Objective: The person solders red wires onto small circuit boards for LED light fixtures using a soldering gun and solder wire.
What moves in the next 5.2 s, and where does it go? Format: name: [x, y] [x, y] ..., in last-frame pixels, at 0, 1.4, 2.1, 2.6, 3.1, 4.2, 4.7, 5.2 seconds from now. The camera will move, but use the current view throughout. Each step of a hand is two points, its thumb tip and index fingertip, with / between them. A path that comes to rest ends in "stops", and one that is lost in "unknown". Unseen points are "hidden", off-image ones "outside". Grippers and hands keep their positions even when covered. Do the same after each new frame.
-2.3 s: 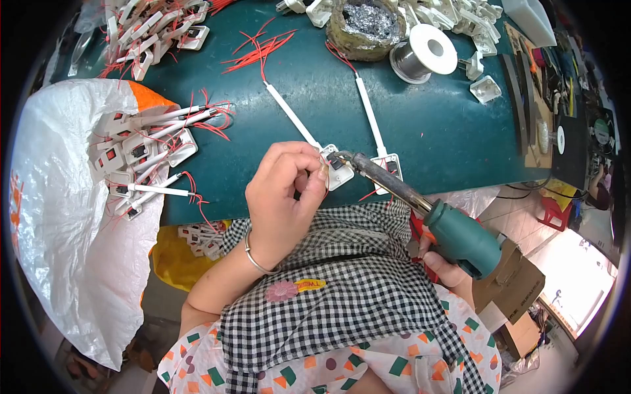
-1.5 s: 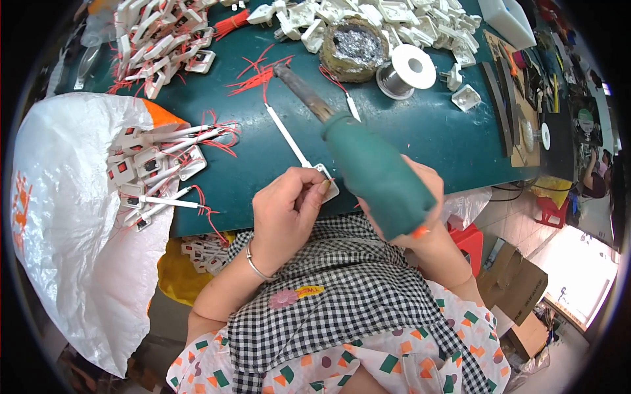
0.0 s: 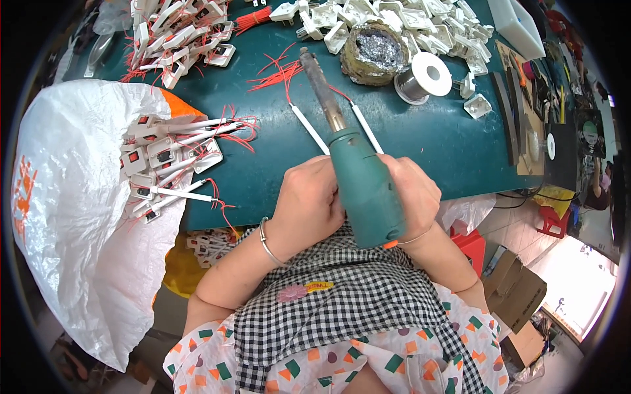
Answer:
green soldering gun: [355, 167] [443, 237] [452, 235] [451, 237] [450, 232] [462, 220] [445, 236] [440, 235]
short red wire: hidden hidden hidden hidden hidden [272, 68] [327, 172] [330, 174]
left hand: [340, 189]/[346, 180] [328, 178]/[324, 175] [329, 175]/[325, 176] [329, 176]/[326, 177] [327, 175]/[323, 176] [266, 68]/[258, 69] [325, 177]/[322, 176] [326, 178]/[322, 178]
right hand: [364, 185]/[373, 153] [412, 267]/[418, 246] [420, 266]/[426, 253] [419, 266]/[425, 243] [419, 266]/[422, 230] [432, 252]/[437, 221] [421, 267]/[428, 260] [414, 265]/[418, 255]

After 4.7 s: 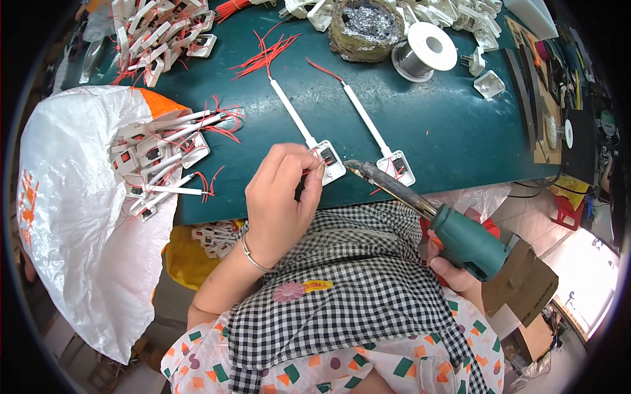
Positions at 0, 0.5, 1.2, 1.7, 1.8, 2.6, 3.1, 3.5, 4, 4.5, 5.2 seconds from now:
green soldering gun: [454, 230] [448, 228] [455, 230] [454, 234] [461, 231] [479, 220] [496, 218] [493, 211] [491, 213] [488, 217] [486, 216]
white switch housing with tube: [306, 133] [306, 131] [307, 131] [309, 132] [308, 132] [308, 132] [370, 132] stops
white switch housing with tube: hidden hidden hidden hidden hidden hidden hidden hidden [250, 170] [298, 144] [295, 155]
left hand: [317, 166]/[313, 164] [319, 166]/[313, 167] [321, 170]/[315, 168] [323, 171]/[317, 169] [323, 170]/[317, 168] [322, 169]/[318, 168] [372, 181]/[377, 167] [173, 159]/[168, 147] [180, 131]/[191, 116] [305, 110]/[279, 109] [303, 216]/[307, 207]
right hand: [426, 262]/[433, 255] [418, 259]/[424, 249] [422, 261]/[430, 244] [423, 259]/[431, 243] [426, 259]/[433, 246] [441, 256]/[447, 214] [459, 254]/[467, 208] [455, 247]/[463, 202] [451, 250]/[458, 202] [449, 251]/[457, 204] [445, 252]/[451, 206]

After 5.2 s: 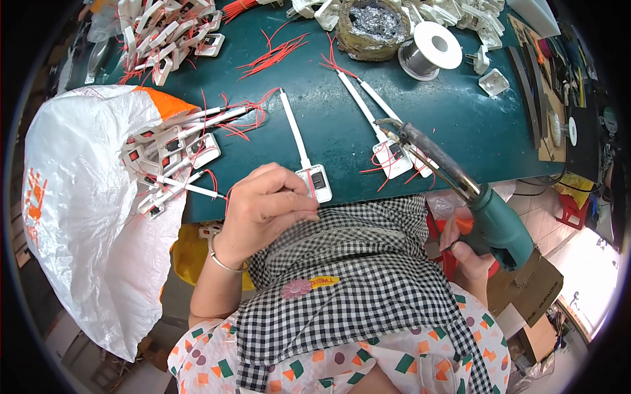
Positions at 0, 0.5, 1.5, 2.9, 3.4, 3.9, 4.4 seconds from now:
green soldering gun: [492, 212] [487, 217] [472, 225] [458, 228] [446, 233] [467, 224] [474, 217]
white switch housing with tube: [303, 153] [307, 147] [308, 145] [311, 144] [313, 143] [312, 143] [317, 138]
left hand: [312, 213]/[316, 204] [319, 181]/[322, 178] [315, 173]/[313, 168] [318, 174]/[320, 170] [317, 175]/[320, 171] [319, 177]/[320, 172] [330, 169]/[329, 163]
right hand: [452, 248]/[457, 202] [449, 252]/[451, 213] [439, 264]/[444, 225] [426, 259]/[432, 238] [419, 258]/[427, 227] [433, 260]/[436, 230] [441, 254]/[442, 214]

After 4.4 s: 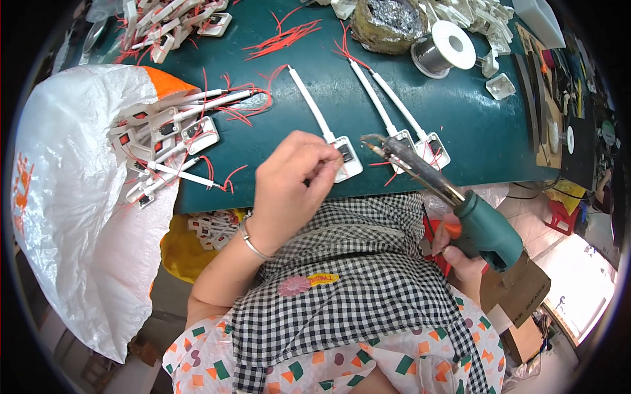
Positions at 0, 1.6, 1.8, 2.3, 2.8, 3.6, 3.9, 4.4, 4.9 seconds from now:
green soldering gun: [477, 218] [468, 225] [469, 225] [463, 230] [462, 228] [464, 230] [472, 224] [501, 217] [498, 207]
white switch housing with tube: [324, 128] [329, 124] [329, 124] [328, 121] [330, 124] [330, 124] [332, 124] [378, 120] [379, 123]
short red wire: hidden [343, 156] [345, 163] [344, 151] [328, 177] [324, 180] [333, 175] hidden hidden
left hand: [337, 160]/[337, 154] [332, 160]/[332, 155] [334, 163]/[334, 158] [343, 161]/[344, 161] [344, 163]/[345, 160] [345, 163]/[344, 161] [346, 168]/[345, 157] [391, 181]/[406, 147] [176, 190]/[181, 172]
right hand: [443, 254]/[446, 213] [437, 253]/[441, 243] [437, 253]/[441, 243] [429, 255]/[437, 242] [428, 254]/[436, 237] [431, 256]/[439, 236] [437, 250]/[442, 234] [462, 249]/[472, 202] [460, 242]/[467, 195]

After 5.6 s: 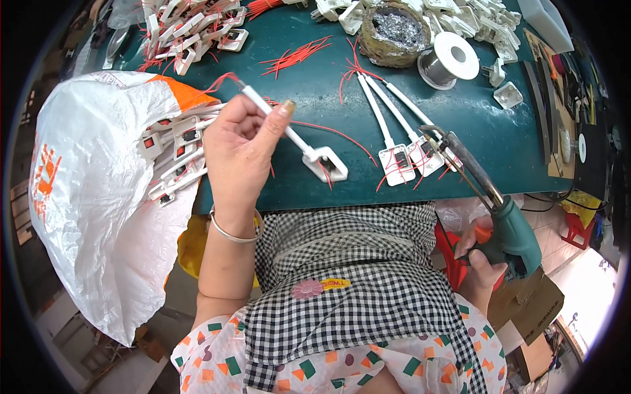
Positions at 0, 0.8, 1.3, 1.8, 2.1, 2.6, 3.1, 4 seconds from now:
green soldering gun: [510, 223] [504, 226] [488, 231] [470, 240] [455, 242] [453, 239] [449, 240] [463, 233]
left hand: [292, 103]/[278, 116] [322, 193]/[323, 192] [320, 170]/[318, 170] [307, 183]/[302, 184] [307, 183]/[300, 184] [311, 183]/[302, 184] [311, 183]/[305, 183] [313, 179]/[307, 181]
right hand: [470, 257]/[481, 214] [463, 263]/[471, 214] [452, 266]/[455, 225] [435, 269]/[440, 257] [424, 274]/[430, 254] [420, 269]/[427, 254] [417, 269]/[425, 241] [426, 271]/[432, 225]

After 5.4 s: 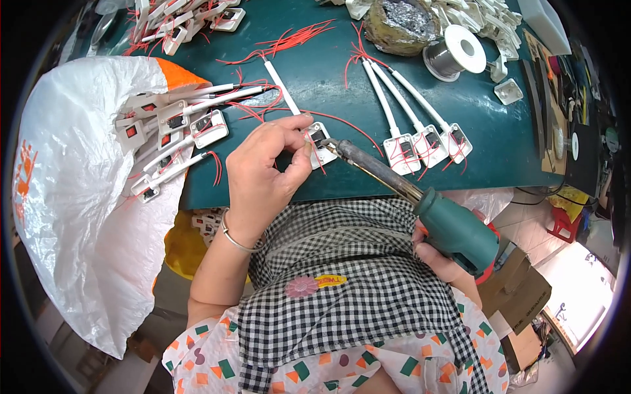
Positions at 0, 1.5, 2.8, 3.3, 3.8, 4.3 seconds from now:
green soldering gun: [443, 218] [473, 208] [473, 229] [450, 223] stops
short red wire: hidden hidden [310, 134] [314, 145] stops
left hand: [305, 147]/[301, 146] [306, 149]/[301, 148] [295, 123]/[294, 122] [310, 153]/[307, 147] stops
right hand: [411, 246]/[415, 231] [435, 246]/[440, 198] [439, 256]/[441, 237] [418, 251]/[422, 242] [415, 247]/[420, 237] [416, 248]/[420, 226]

